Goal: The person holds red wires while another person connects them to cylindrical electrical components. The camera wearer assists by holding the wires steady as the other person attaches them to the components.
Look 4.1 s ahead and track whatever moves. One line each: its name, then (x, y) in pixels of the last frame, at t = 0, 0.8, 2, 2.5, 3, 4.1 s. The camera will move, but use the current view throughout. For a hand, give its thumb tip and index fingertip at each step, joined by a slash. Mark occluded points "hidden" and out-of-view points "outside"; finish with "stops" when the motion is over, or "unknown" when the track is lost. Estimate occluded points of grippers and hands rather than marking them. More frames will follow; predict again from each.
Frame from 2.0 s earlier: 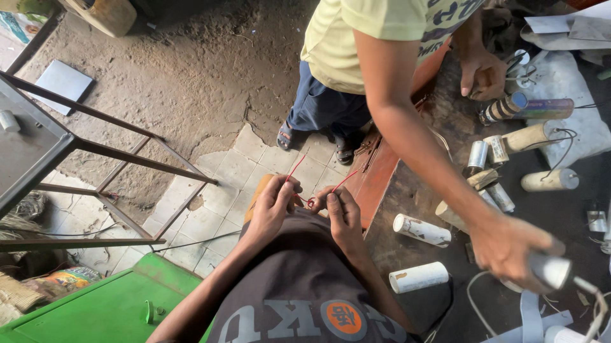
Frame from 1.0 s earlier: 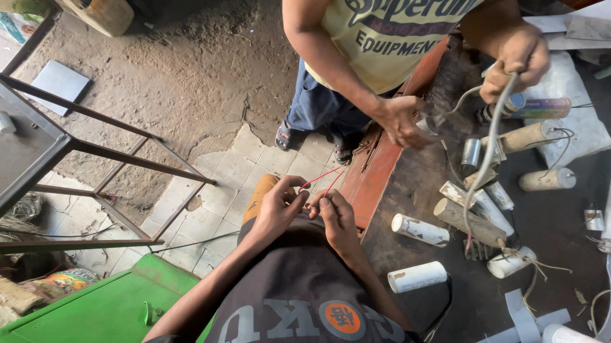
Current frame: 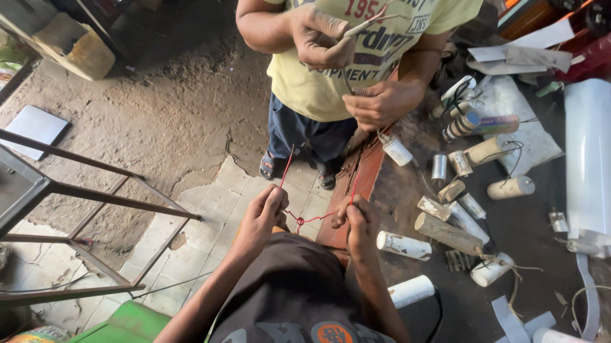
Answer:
knotted red test wires: (301, 221) (304, 215) (282, 199) (281, 203) (275, 209) (298, 197)
left hand: (277, 190)/(283, 206) (267, 163)/(276, 181) (284, 167)/(288, 165) (282, 162)/(281, 162) (286, 161)/(285, 160) (286, 167)/(288, 168)
right hand: (351, 207)/(344, 216) (381, 165)/(368, 175) (346, 158)/(332, 162) (334, 136)/(324, 142) unknown

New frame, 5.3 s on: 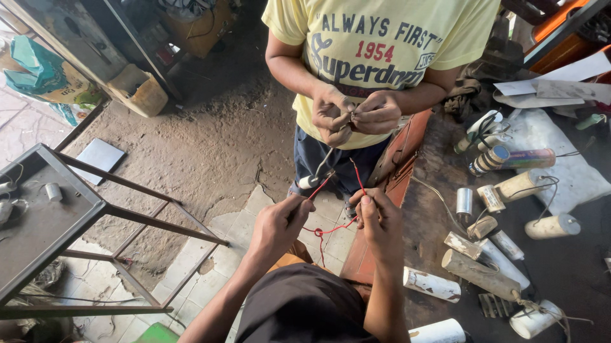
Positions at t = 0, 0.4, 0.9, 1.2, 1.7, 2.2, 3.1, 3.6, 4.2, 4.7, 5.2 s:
knotted red test wires: (319, 232) (320, 233) (323, 229) (325, 229) (326, 230) (327, 232) (322, 234) (329, 232) (347, 227) (355, 227) (356, 226)
right hand: (366, 198)/(353, 203) (367, 199)/(354, 204) (371, 200)/(359, 203) (372, 200)/(360, 203) (372, 198)/(359, 202) (371, 198)/(358, 203) (373, 199)/(362, 202) (374, 196)/(362, 200) (376, 193)/(365, 196) stops

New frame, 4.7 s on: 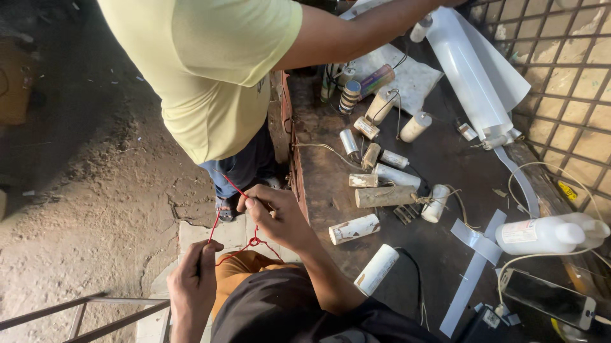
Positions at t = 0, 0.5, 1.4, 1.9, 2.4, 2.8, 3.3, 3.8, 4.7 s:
knotted red test wires: (254, 241) (254, 240) (226, 260) (214, 262) (215, 259) (220, 271) (221, 290) (222, 285) (212, 282)
left hand: (209, 247)/(213, 246) (208, 247)/(214, 247) (181, 247)/(191, 246) (191, 239)/(198, 238) (191, 237)/(198, 238) (198, 242)/(202, 240) (207, 243)/(216, 242) (195, 245)/(204, 243) (198, 256)/(202, 254)
right hand: (248, 200)/(243, 209) (249, 203)/(243, 210) (264, 207)/(254, 215) (261, 199)/(254, 208) (259, 198)/(252, 207) (266, 199)/(260, 208) unknown

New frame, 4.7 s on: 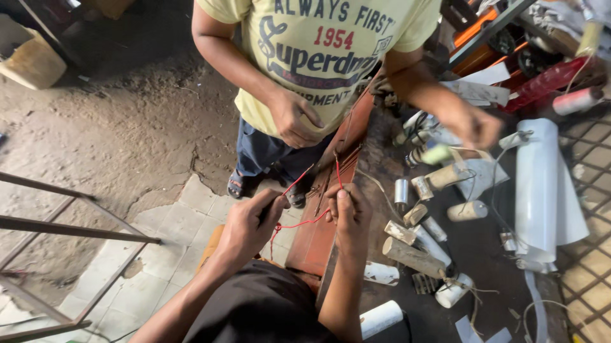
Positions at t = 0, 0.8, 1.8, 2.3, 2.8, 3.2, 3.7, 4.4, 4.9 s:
knotted red test wires: (278, 227) (313, 217) (299, 222) (285, 222) (284, 221) (284, 223) (283, 222) (272, 224) (292, 184)
left hand: (282, 200)/(283, 200) (263, 196)/(276, 195) (270, 201)/(279, 202) (268, 194)/(276, 194) (266, 194)/(274, 193) (265, 194)/(275, 192) (265, 197)/(274, 194) (257, 202)/(265, 195) (286, 203)/(285, 199)
right hand: (342, 190)/(329, 195) (353, 188)/(340, 189) (354, 193)/(341, 194) (347, 187)/(335, 191) (345, 186)/(333, 189) (338, 186)/(328, 189) (327, 190)/(321, 195) (323, 186)/(318, 189) unknown

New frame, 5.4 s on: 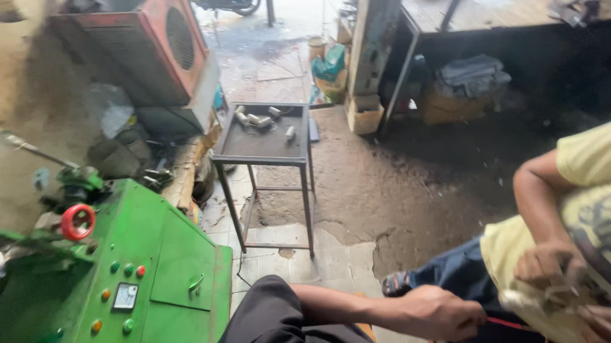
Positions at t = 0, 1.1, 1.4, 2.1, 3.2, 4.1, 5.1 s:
knotted red test wires: (501, 322) (458, 337) (460, 337) (457, 335) (448, 339) (456, 334) (462, 339)
left hand: (473, 324)/(476, 316) (465, 312)/(473, 306) (464, 312)/(474, 307) (463, 309)/(472, 303) (471, 311)/(473, 305) (458, 303)/(465, 298) (458, 309)/(466, 303)

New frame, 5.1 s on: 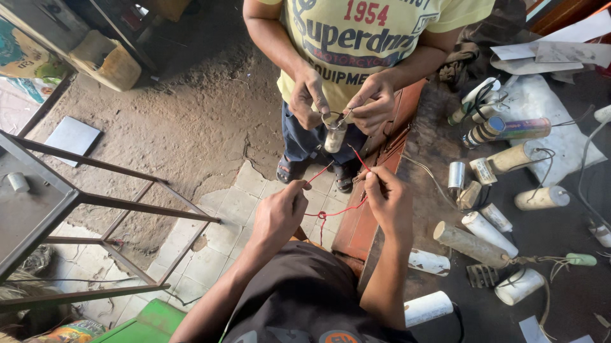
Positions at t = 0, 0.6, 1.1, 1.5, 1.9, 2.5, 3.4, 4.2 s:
knotted red test wires: (322, 215) (325, 216) (324, 215) (334, 217) (345, 217) (351, 220) (352, 227) (355, 228)
left hand: (303, 197)/(305, 186) (306, 200)/(308, 188) (304, 199)/(306, 188) (309, 200)/(313, 189) (311, 196)/(316, 186) (309, 198)/(312, 193) (292, 201)/(301, 196) (291, 200)/(300, 196)
right hand: (368, 172)/(363, 177) (370, 175)/(364, 178) (366, 175)/(361, 178) (372, 178)/(367, 181) (380, 187)/(374, 191) (383, 185)/(376, 188) stops

